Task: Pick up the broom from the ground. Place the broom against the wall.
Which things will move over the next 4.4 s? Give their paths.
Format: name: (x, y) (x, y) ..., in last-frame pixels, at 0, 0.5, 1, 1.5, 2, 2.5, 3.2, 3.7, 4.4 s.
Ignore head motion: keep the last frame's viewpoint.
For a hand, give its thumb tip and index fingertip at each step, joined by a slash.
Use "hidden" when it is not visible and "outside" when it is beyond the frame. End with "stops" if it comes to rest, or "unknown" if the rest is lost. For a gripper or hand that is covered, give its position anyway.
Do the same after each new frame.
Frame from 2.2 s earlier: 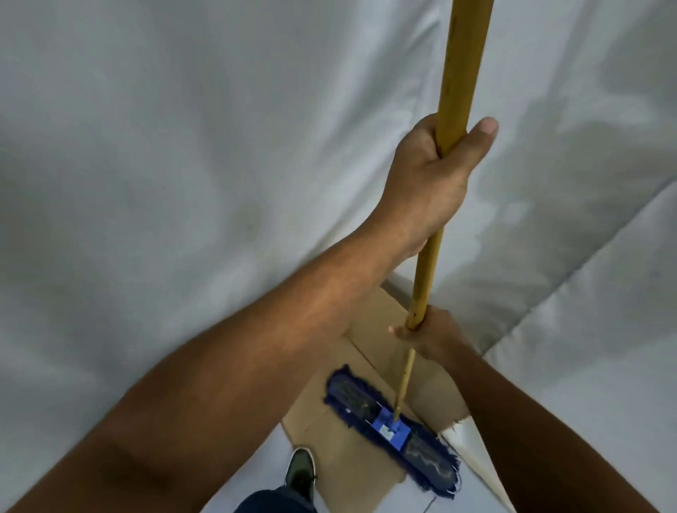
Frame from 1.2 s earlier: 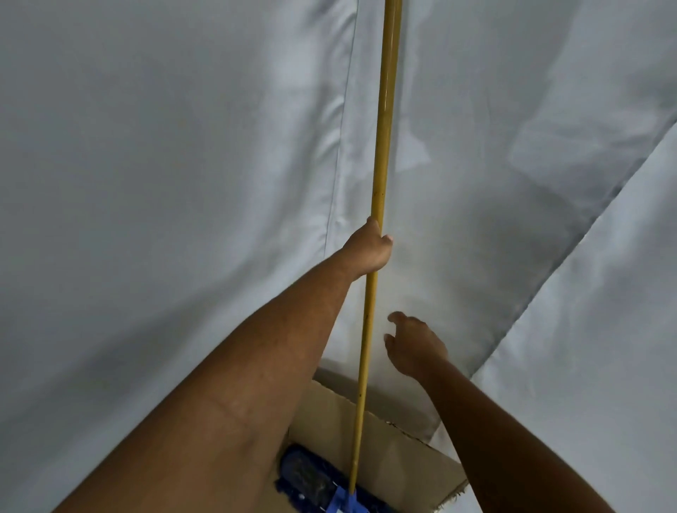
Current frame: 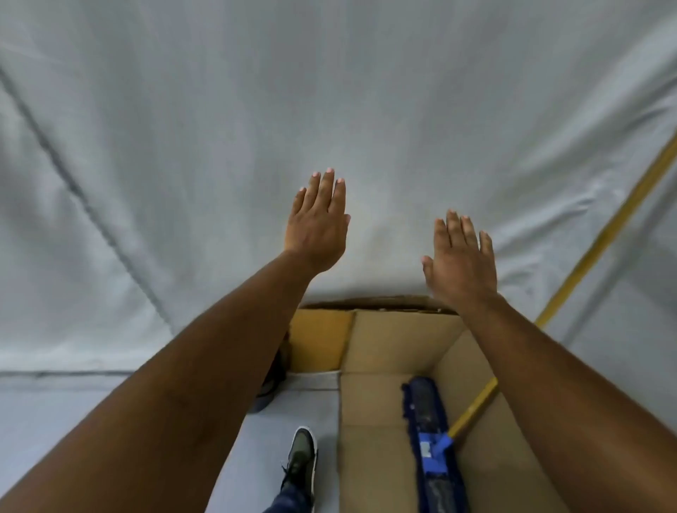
left hand: (344, 215)/(336, 181) outside unknown
right hand: (428, 255)/(443, 218) (152, 362)/(146, 310) outside outside outside outside outside outside outside

